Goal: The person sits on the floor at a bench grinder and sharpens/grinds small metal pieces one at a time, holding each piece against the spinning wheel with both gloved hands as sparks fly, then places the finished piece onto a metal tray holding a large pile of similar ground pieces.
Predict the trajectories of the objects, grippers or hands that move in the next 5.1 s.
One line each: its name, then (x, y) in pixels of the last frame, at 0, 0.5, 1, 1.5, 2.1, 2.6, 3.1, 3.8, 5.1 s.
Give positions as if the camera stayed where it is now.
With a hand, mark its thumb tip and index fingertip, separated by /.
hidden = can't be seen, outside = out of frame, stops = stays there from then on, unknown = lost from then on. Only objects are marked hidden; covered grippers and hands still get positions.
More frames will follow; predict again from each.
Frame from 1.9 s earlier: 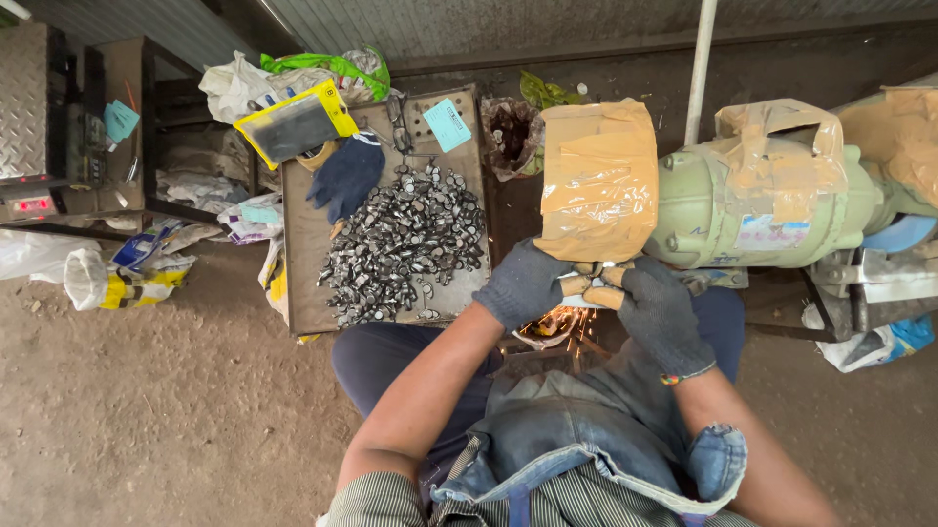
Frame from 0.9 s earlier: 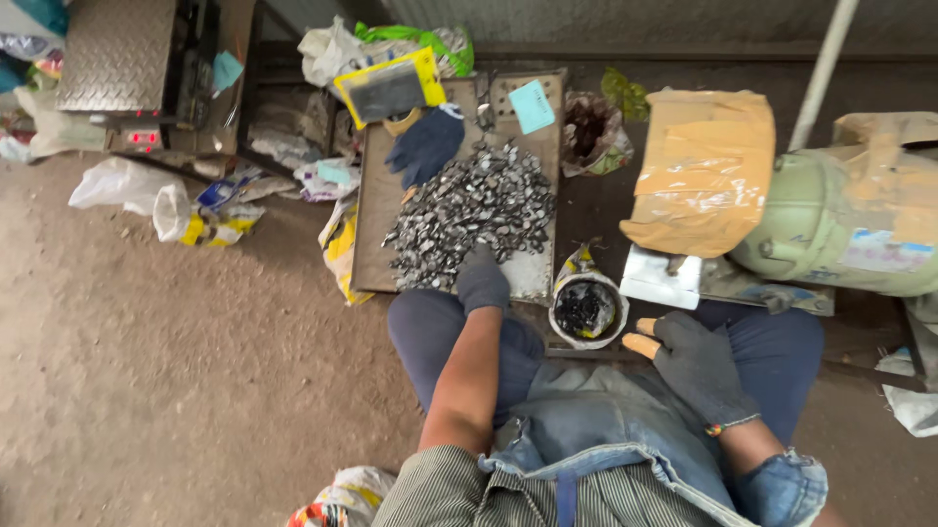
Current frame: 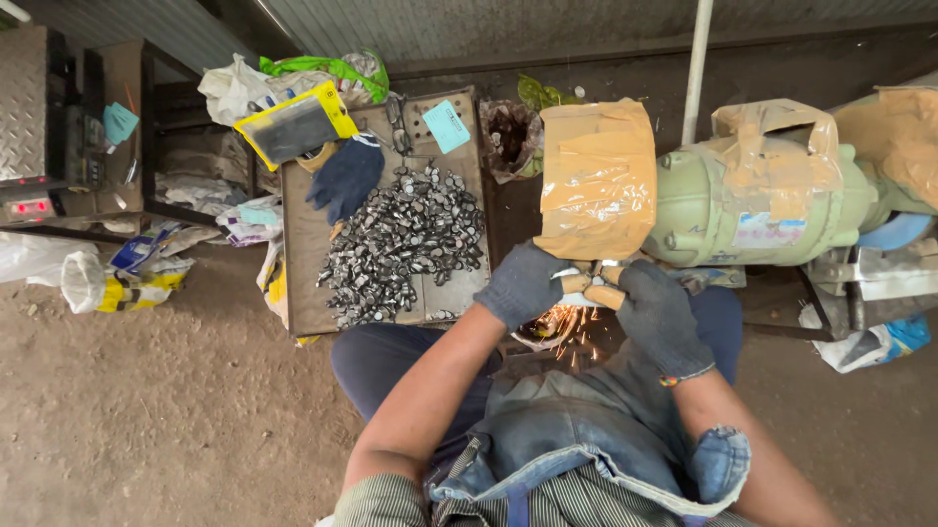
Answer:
small shiny metal piece: hidden hidden hidden hidden (587, 269) (577, 336) hidden hidden hidden
left hand: (583, 281)/(583, 264) (574, 277)/(571, 252) (454, 311)/(448, 295) (570, 346)/(589, 318) (570, 279)/(569, 264) (555, 349)/(557, 329) (456, 256)/(447, 238) (564, 282)/(569, 259) (458, 276)/(451, 251)
right hand: (591, 295)/(605, 276) (596, 284)/(601, 262) (570, 354)/(577, 339) (580, 324)/(574, 310) (584, 289)/(595, 264) (585, 349)/(585, 328) (569, 349)/(577, 333) (587, 303)/(606, 292) (571, 352)/(581, 334)

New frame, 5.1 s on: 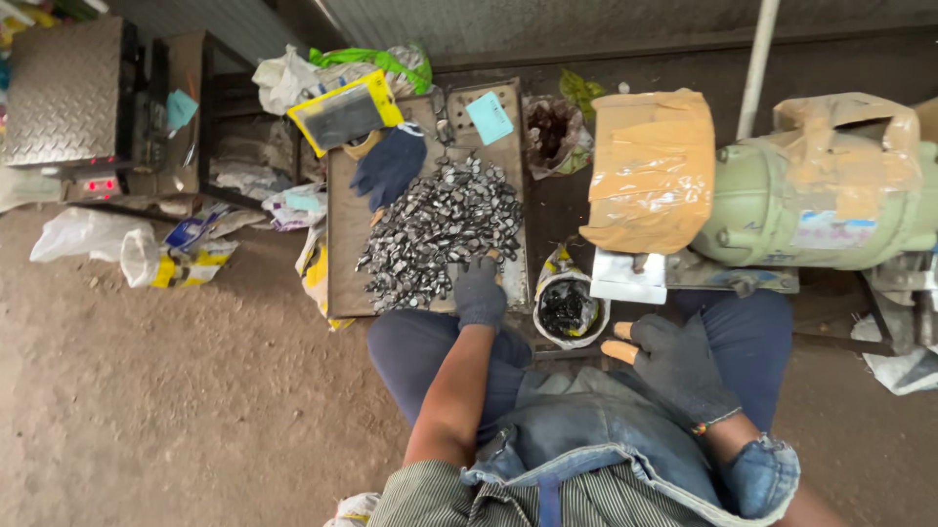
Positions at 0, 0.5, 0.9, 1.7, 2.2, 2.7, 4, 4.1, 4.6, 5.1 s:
small shiny metal piece: hidden (600, 340) (644, 284) (643, 277) (633, 271) hidden hidden hidden hidden hidden
small shiny metal piece: hidden (489, 283) (489, 283) (489, 283) (489, 283) hidden (639, 295) (627, 329) hidden hidden
left hand: (500, 269)/(494, 244) (591, 340)/(577, 280) (615, 296)/(614, 284) (623, 281)/(618, 258) (616, 278)/(612, 265) (499, 286)/(502, 261) (614, 316)/(614, 299) (602, 346)/(607, 325) (507, 275)/(506, 243) (615, 325)/(635, 301)
right hand: (613, 354)/(624, 336) (610, 359)/(611, 323) (638, 307)/(655, 285) (640, 297)/(654, 278) (631, 286)/(641, 262) (615, 358)/(627, 339) (637, 320)/(649, 299) (634, 352)/(629, 334) (618, 348)/(630, 329) (635, 324)/(635, 300)

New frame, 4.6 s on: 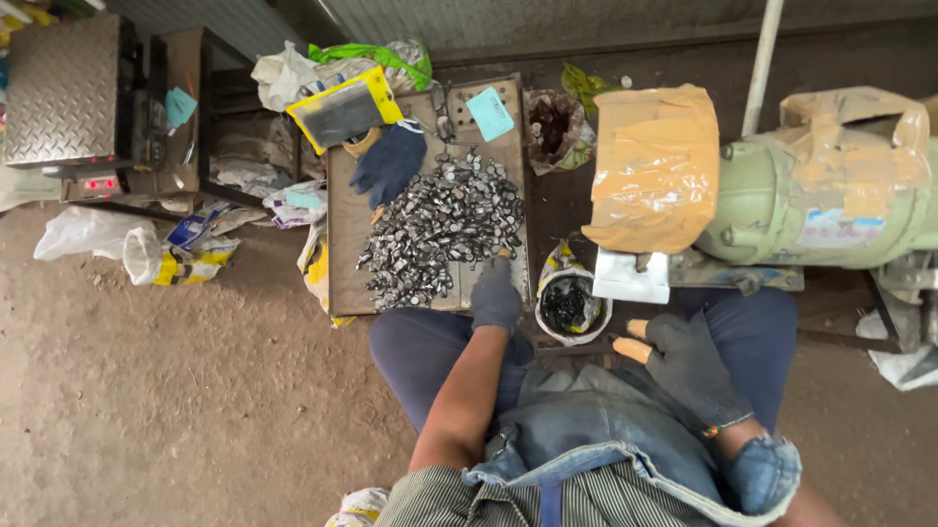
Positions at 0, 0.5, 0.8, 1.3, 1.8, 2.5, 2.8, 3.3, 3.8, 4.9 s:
small shiny metal piece: hidden (644, 307) (643, 272) (635, 270) hidden hidden hidden hidden hidden hidden
small shiny metal piece: hidden hidden hidden hidden hidden hidden (600, 338) (643, 270) (634, 270) hidden
left hand: (508, 274)/(507, 242) (616, 326)/(637, 302) (617, 271)/(617, 256) (618, 281)/(615, 262) (517, 277)/(517, 248) (508, 267)/(509, 248) (581, 321)/(579, 306) (631, 272)/(630, 252) (615, 272)/(618, 255) (589, 325)/(578, 280)
right hand: (619, 347)/(632, 328) (636, 325)/(636, 300) (641, 288)/(659, 273) (635, 286)/(648, 263) (611, 354)/(619, 333) (623, 349)/(636, 329) (615, 365)/(610, 329) (636, 288)/(657, 271) (637, 281)/(643, 259) (627, 339)/(600, 330)

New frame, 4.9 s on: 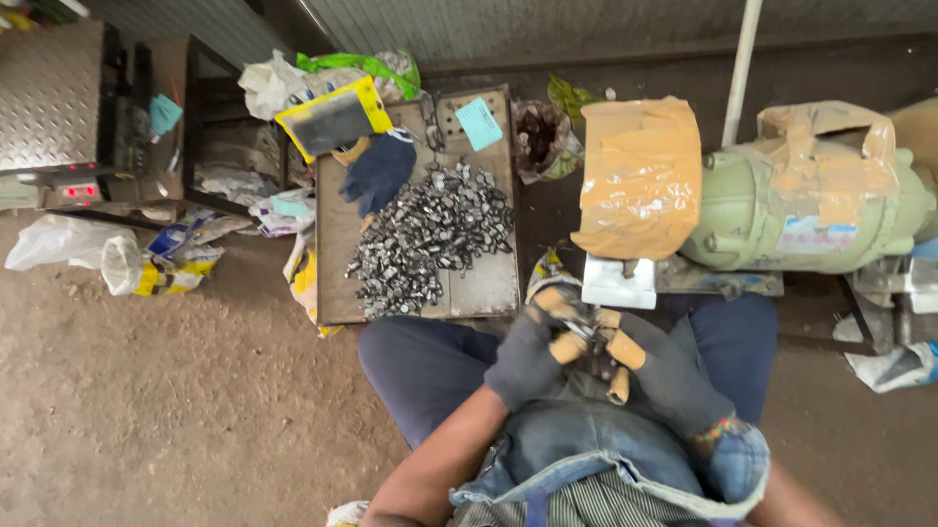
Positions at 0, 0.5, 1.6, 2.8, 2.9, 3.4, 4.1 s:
small shiny metal piece: (586, 332) (631, 275) hidden hidden hidden hidden hidden
small shiny metal piece: hidden hidden hidden (633, 329) (632, 297) (628, 281) (640, 379)
left hand: (578, 330)/(567, 286) (613, 277)/(609, 260) (503, 236)/(511, 214) (615, 335)/(605, 305) (608, 307)/(596, 278) (609, 285)/(609, 268) (588, 401)/(616, 383)
right hand: (615, 343)/(588, 335) (628, 291)/(643, 273) (612, 360)/(611, 343) (634, 338)/(629, 318) (636, 316)/(643, 300) (630, 297)/(636, 273) (633, 398)/(648, 370)

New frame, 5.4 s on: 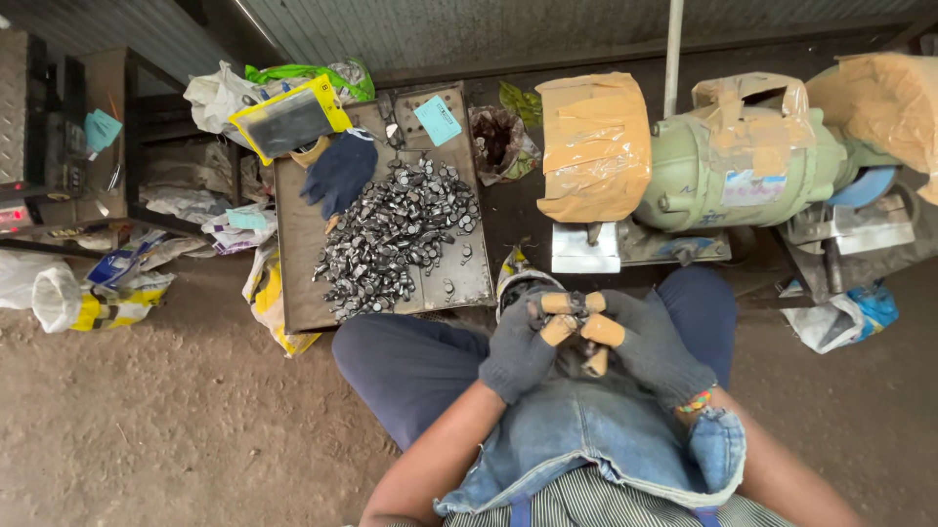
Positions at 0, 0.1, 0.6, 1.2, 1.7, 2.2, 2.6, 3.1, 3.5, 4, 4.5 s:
small shiny metal piece: (579, 315) (584, 307) (593, 240) (588, 247) (603, 351) hidden hidden hidden hidden hidden hidden
small shiny metal piece: (448, 287) (448, 287) (448, 287) (448, 287) (448, 287) (448, 287) (501, 299) (584, 318) (587, 253) (586, 255) (608, 347)
left hand: (568, 317)/(569, 298) (576, 314)/(580, 296) (583, 247)/(571, 230) (571, 262)/(568, 244) (561, 376)/(574, 344) (496, 326)/(486, 306) (453, 288)/(452, 273) (572, 334)/(572, 305) (579, 261)/(567, 239) (571, 260)/(572, 240) (567, 362)/(590, 342)
right hand: (586, 324)/(572, 313) (593, 320)/(586, 307) (588, 258)/(602, 242) (585, 262)/(594, 239) (609, 367)/(615, 339) (595, 336)/(607, 301) (554, 342)/(567, 314) (594, 340)/(587, 315) (587, 270)/(601, 251) (590, 263)/(591, 240) (609, 360)/(634, 314)

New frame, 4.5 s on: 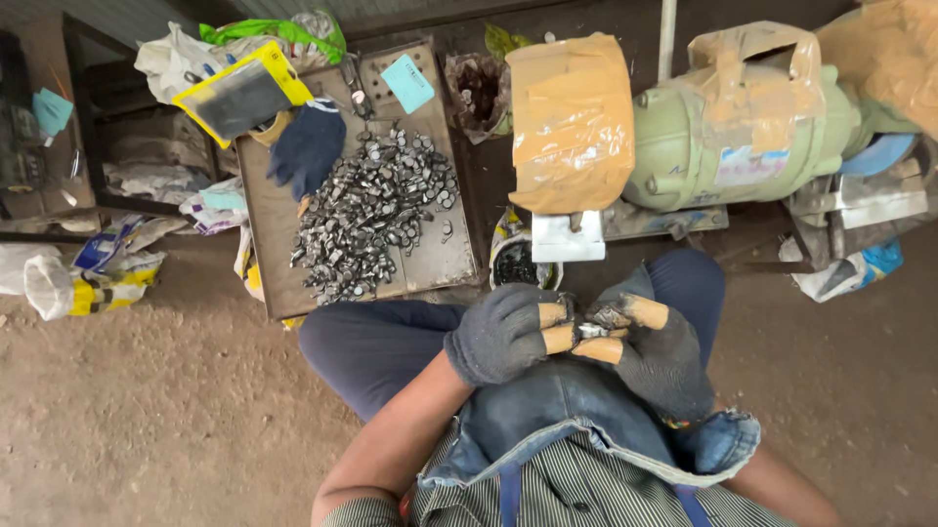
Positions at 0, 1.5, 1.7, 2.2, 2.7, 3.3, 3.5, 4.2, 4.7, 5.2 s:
small shiny metal piece: (447, 228) hidden hidden (576, 238) (575, 234) hidden hidden hidden hidden hidden
left hand: (546, 352)/(568, 333) (458, 241)/(461, 212) (508, 286)/(518, 264) (561, 258)/(552, 227) (556, 242)/(557, 226) (476, 269)/(475, 252) (412, 218)/(407, 187) (556, 250)/(546, 224) (550, 241)/(552, 225) (487, 272)/(494, 248)
right hand: (589, 349)/(614, 302) (565, 320)/(580, 278) (557, 317)/(560, 278) (581, 259)/(591, 240) (574, 250)/(580, 223) (563, 313)/(559, 295) (558, 311)/(563, 290) (574, 257)/(588, 234) (575, 249)/(579, 225) (560, 313)/(568, 291)

